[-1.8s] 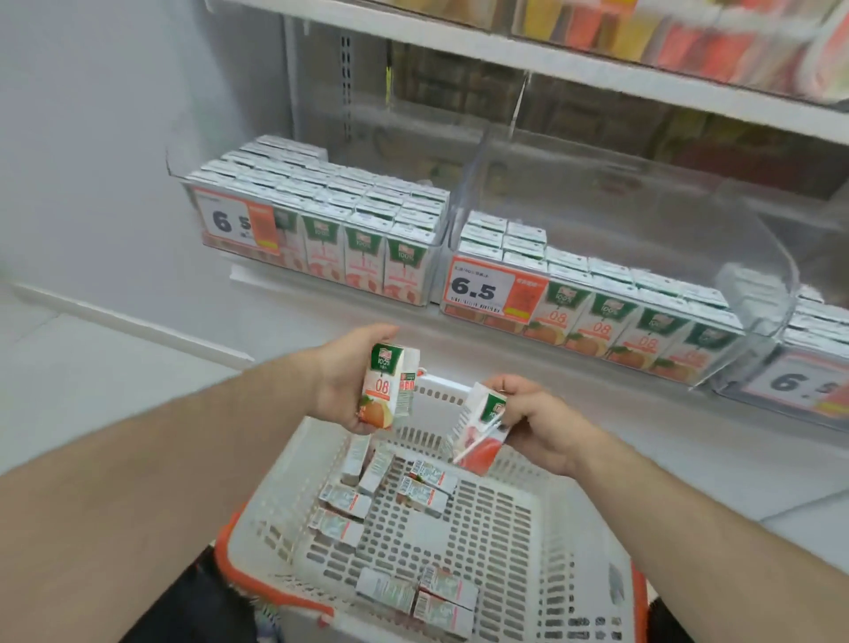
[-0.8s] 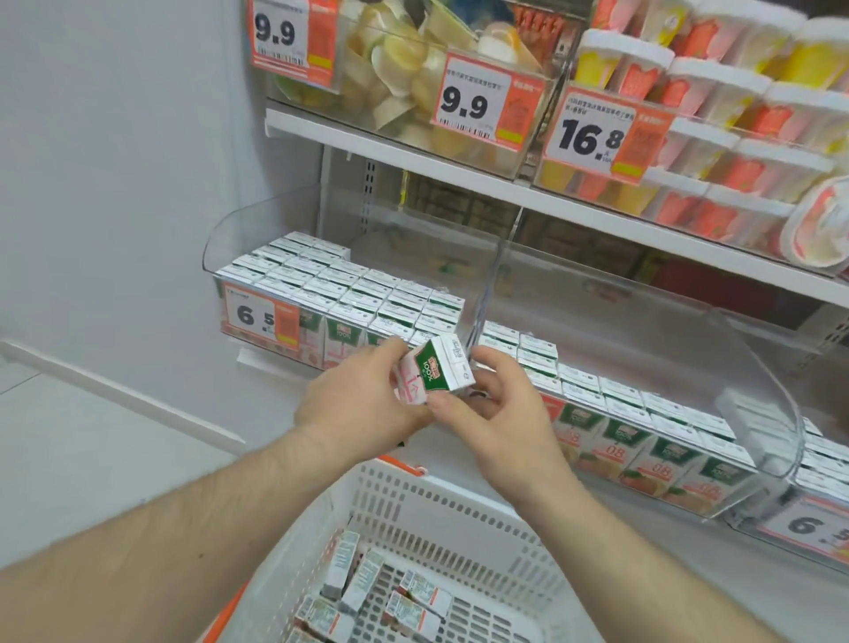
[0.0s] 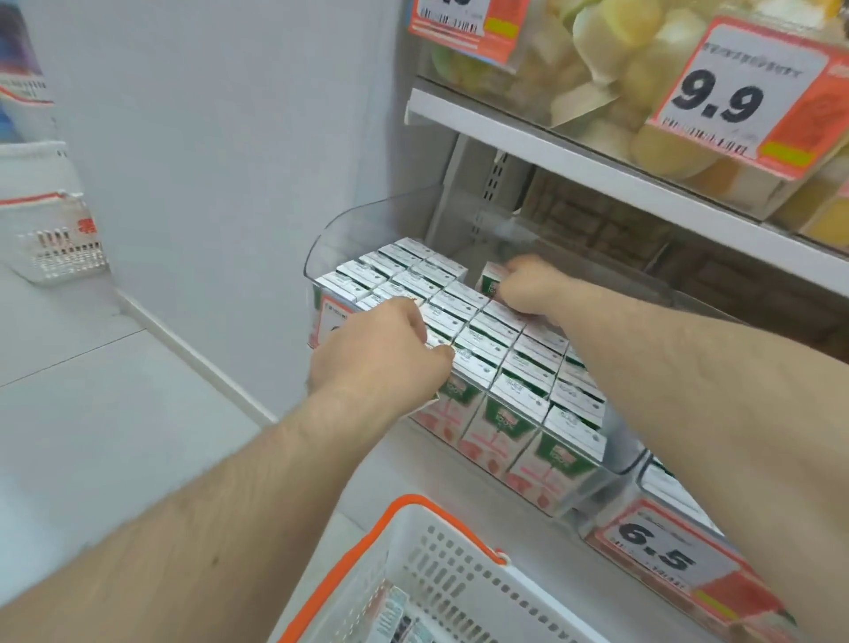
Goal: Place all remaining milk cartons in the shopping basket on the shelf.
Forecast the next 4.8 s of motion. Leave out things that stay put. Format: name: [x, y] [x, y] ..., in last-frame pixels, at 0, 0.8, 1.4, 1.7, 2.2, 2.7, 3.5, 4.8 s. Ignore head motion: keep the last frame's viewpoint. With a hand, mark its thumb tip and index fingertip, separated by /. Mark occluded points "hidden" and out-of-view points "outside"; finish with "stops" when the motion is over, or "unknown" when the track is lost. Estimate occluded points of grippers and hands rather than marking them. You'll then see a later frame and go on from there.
pink peach drink carton: [494, 280] [476, 286] stops
orange pear drink carton: [427, 402] [425, 398] [552, 491] [758, 626] outside [844, 526] [823, 524] [823, 524]
left hand: [440, 342]/[417, 342] [442, 335]/[422, 339] [525, 326]/[566, 394] [706, 423]/[716, 504] outside/[827, 517] [666, 596]/[787, 533] [646, 642]/[723, 567] outside
right hand: [506, 285]/[504, 284] [476, 281]/[478, 307] [602, 410]/[615, 377] [703, 561]/[709, 538] outside [763, 494]/[768, 495] [822, 486]/[829, 495] outside

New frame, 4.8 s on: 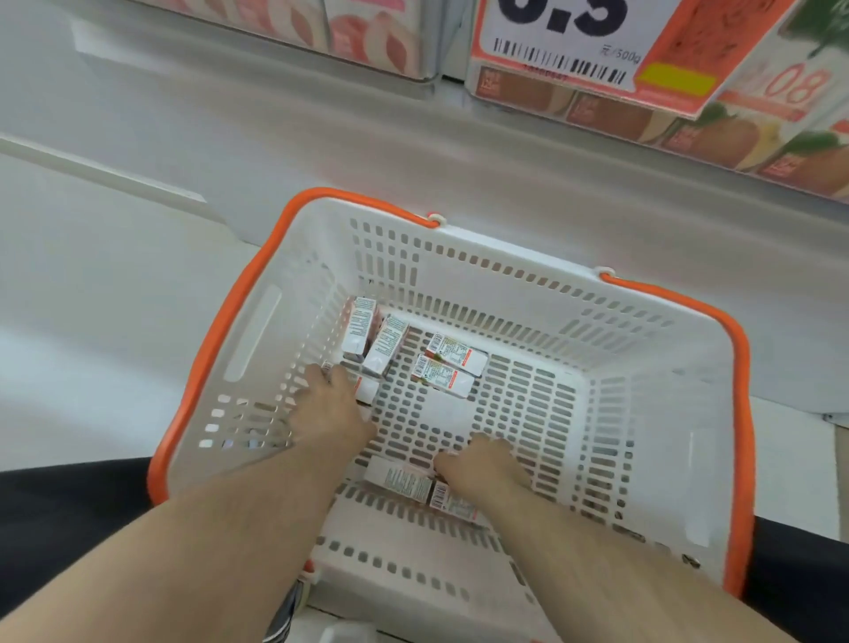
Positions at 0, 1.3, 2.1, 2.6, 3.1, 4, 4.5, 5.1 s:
orange pear drink carton: [342, 414] [124, 227] hidden hidden outside outside hidden hidden
pink peach drink carton: [458, 471] [576, 166] hidden hidden outside outside outside outside
left hand: [374, 426]/[335, 382] [307, 95]/[363, 94] outside unknown
right hand: [436, 454]/[471, 459] [552, 250]/[547, 193] unknown

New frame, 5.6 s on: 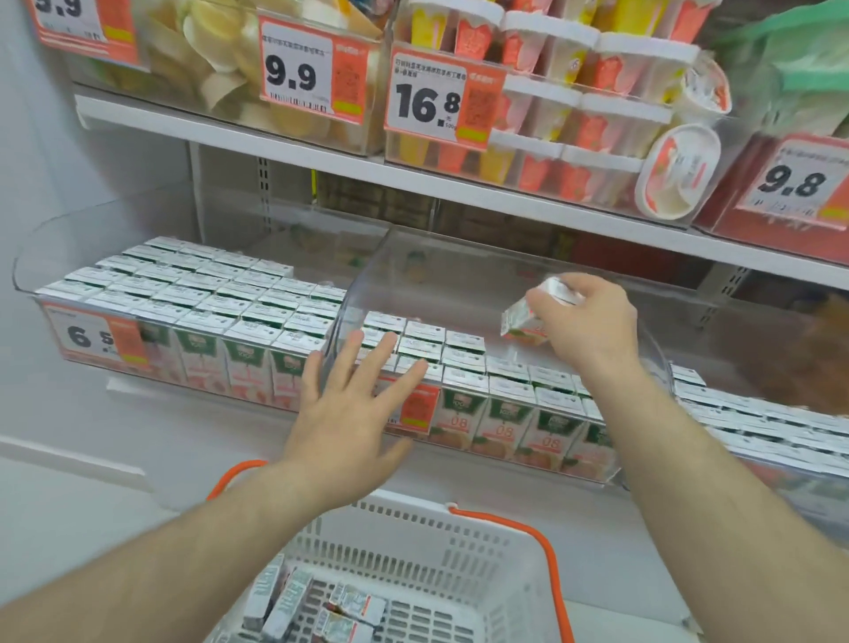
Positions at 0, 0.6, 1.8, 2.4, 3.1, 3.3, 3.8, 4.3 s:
orange pear drink carton: [537, 312] [498, 348] hidden hidden [503, 350] stops
orange pear drink carton: outside outside outside outside [291, 526] [257, 524] [256, 469] [254, 399]
pink peach drink carton: hidden hidden outside outside [407, 527] [389, 472] [375, 426] [320, 367]
left hand: [418, 427]/[425, 348] [396, 435]/[423, 353] outside/[273, 627] outside/[255, 628] [326, 478]/[314, 511] [322, 480]/[331, 470] [372, 457]/[381, 416] [302, 392]/[311, 373]
right hand: [532, 289]/[542, 281] [499, 341]/[501, 363] outside outside [387, 569]/[405, 558] [389, 514]/[395, 478] [371, 453]/[381, 373] [293, 357]/[326, 388]

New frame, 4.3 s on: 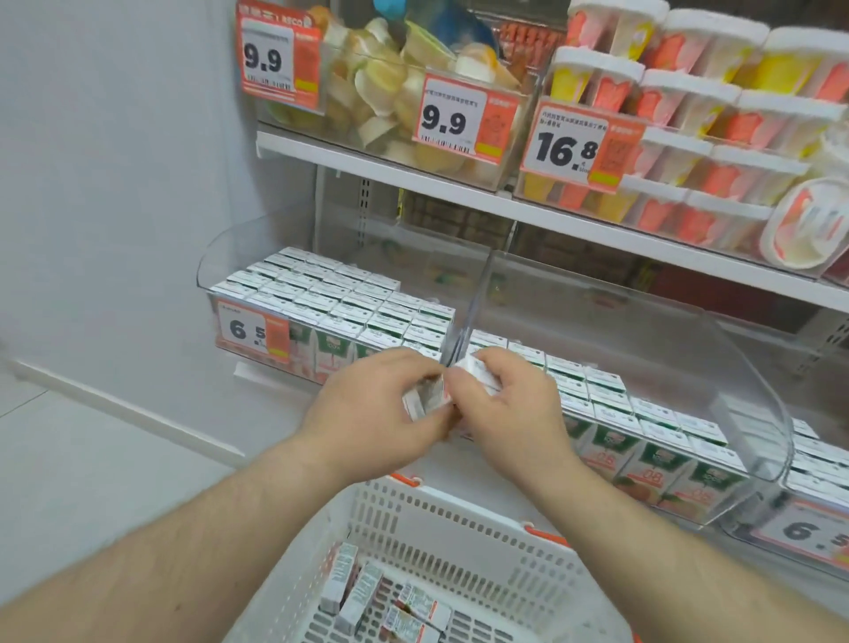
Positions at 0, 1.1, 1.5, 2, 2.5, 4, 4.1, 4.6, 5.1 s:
orange pear drink carton: [417, 402] [341, 364] [342, 371] [428, 423] [549, 414] [634, 389] [632, 390] [645, 392] [645, 392]
pink peach drink carton: [464, 379] [415, 293] stops
left hand: [459, 401]/[453, 384] [355, 319]/[356, 332] [347, 304]/[362, 320] [421, 317]/[447, 349] [546, 446]/[535, 402] [525, 452]/[549, 377] [523, 450]/[549, 379] [488, 535]/[510, 498] outside
right hand: [451, 369]/[472, 398] [403, 261]/[415, 276] [387, 248]/[406, 271] [423, 405]/[430, 386] [557, 382]/[555, 409] [624, 370]/[626, 380] [621, 373]/[627, 375] [539, 473]/[547, 489] [453, 636]/outside

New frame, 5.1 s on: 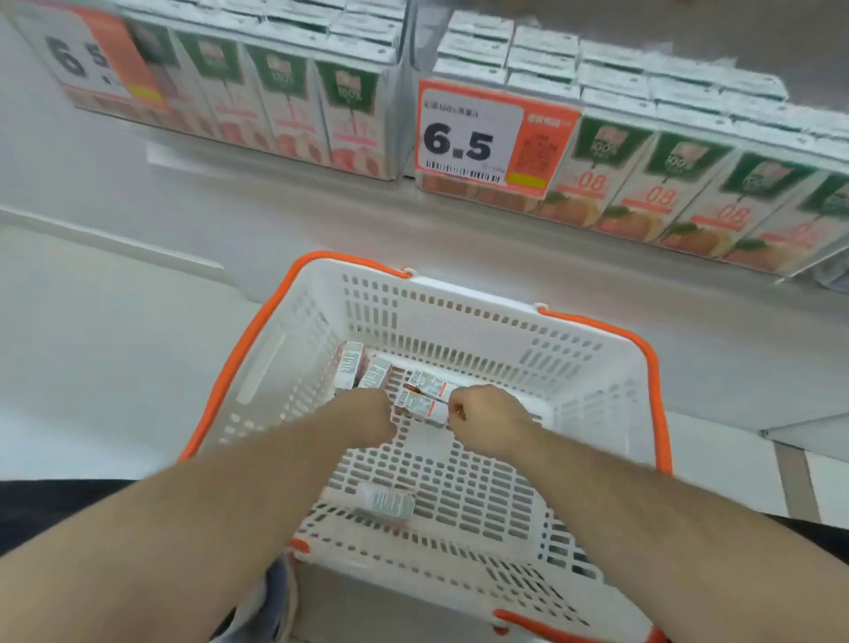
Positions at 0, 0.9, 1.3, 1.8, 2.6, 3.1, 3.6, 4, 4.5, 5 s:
pink peach drink carton: [386, 501] [373, 434] [388, 346] [450, 208] [444, 272] [562, 155] [535, 190] [532, 194] [531, 186] [531, 176]
orange pear drink carton: [422, 404] [424, 408] [466, 381] [590, 261] [625, 164] [671, 91] outside [835, 53] [825, 89] hidden
left hand: [383, 425]/[376, 433] [371, 404]/[386, 418] [401, 290]/[421, 325] [440, 230]/[439, 182] [545, 218]/[530, 221] [641, 156]/[611, 116] [562, 162]/[566, 33] [552, 160]/[561, 40] [557, 155]/[566, 38] [515, 25]/[553, 54]
right hand: [458, 408]/[455, 417] [424, 424]/[441, 409] [483, 368]/[476, 347] [607, 240]/[583, 159] [620, 173]/[649, 51] [726, 16]/[713, 12] outside [838, 49]/[830, 79] outside outside

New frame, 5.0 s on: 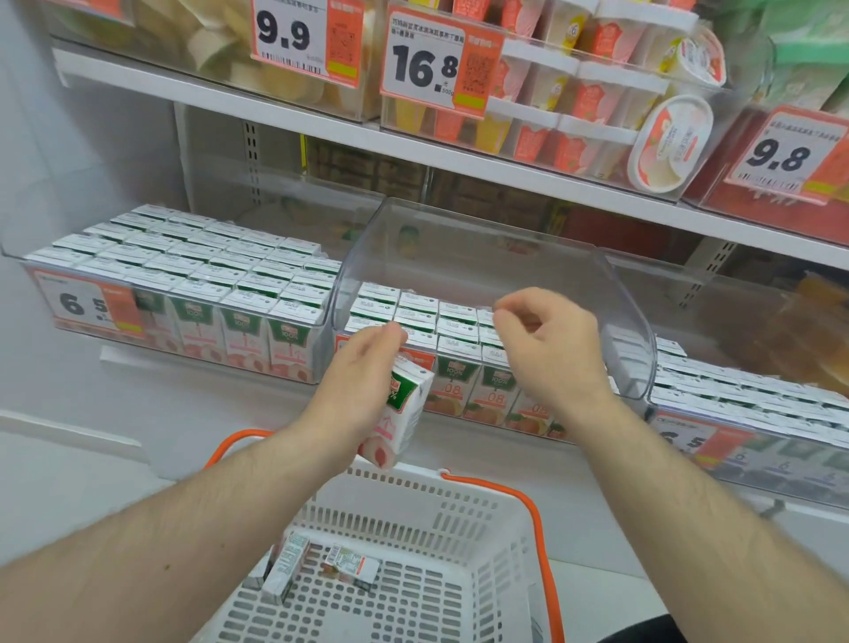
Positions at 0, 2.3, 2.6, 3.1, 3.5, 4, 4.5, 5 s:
pink peach drink carton: [397, 411] hidden hidden hidden hidden hidden [314, 265] hidden
left hand: [389, 324]/[412, 334] [264, 301]/[263, 274] [266, 301]/[266, 275] [260, 309]/[253, 275] [266, 320]/[255, 277] [265, 319]/[263, 283] [296, 485]/[317, 460] [287, 557]/[286, 543]

